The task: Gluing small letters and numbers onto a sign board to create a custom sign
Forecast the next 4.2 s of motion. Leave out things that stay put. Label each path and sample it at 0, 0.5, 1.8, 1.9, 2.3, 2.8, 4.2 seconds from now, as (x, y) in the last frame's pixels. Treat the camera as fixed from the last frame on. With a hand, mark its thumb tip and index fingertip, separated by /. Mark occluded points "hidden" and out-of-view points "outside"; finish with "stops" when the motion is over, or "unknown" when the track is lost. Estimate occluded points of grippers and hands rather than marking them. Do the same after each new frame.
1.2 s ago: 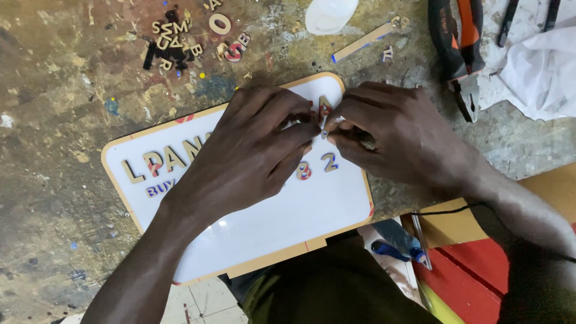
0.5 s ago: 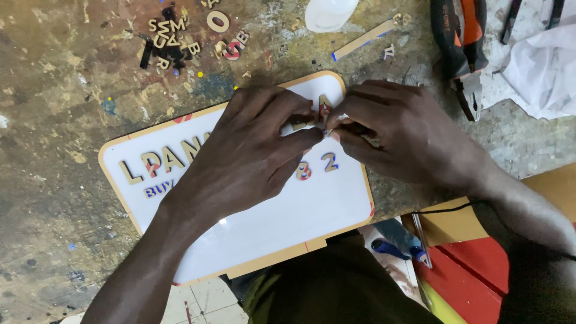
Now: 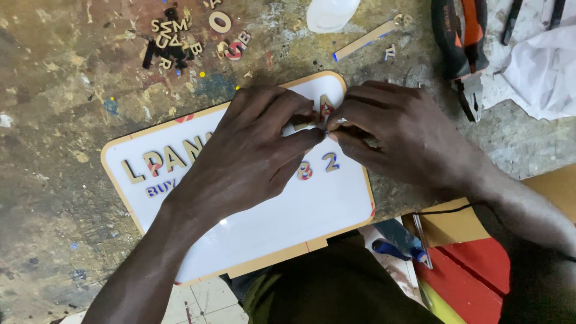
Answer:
left hand: (304, 148)/(318, 135) (301, 148)/(312, 142) (300, 155)/(316, 142) (300, 159)/(316, 143) (301, 157)/(316, 139) (290, 154)/(307, 125) (273, 208)/(250, 160)
right hand: (333, 131)/(336, 126) (334, 129)/(332, 130) (368, 151)/(346, 156) (362, 150)/(343, 152) (354, 141)/(343, 145) (352, 137)/(313, 120) (292, 152)/(261, 146)

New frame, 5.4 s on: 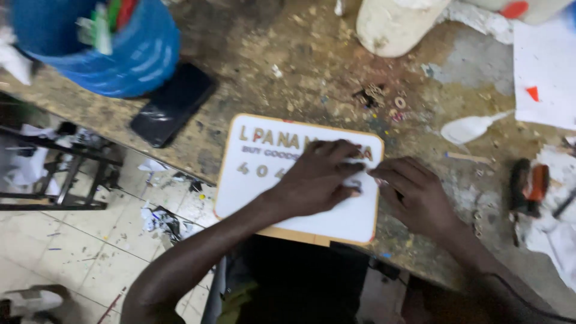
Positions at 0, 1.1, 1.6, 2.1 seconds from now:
white sign board with tan border: (300, 178) (300, 178) (306, 182) (310, 185)
left hand: (357, 195)/(364, 168) (297, 163)/(301, 133) (223, 175)/(224, 161) (229, 210)/(223, 179)
right hand: (379, 181)/(373, 174) (389, 186)/(375, 170) (394, 193)/(382, 188) (377, 199)/(373, 193)

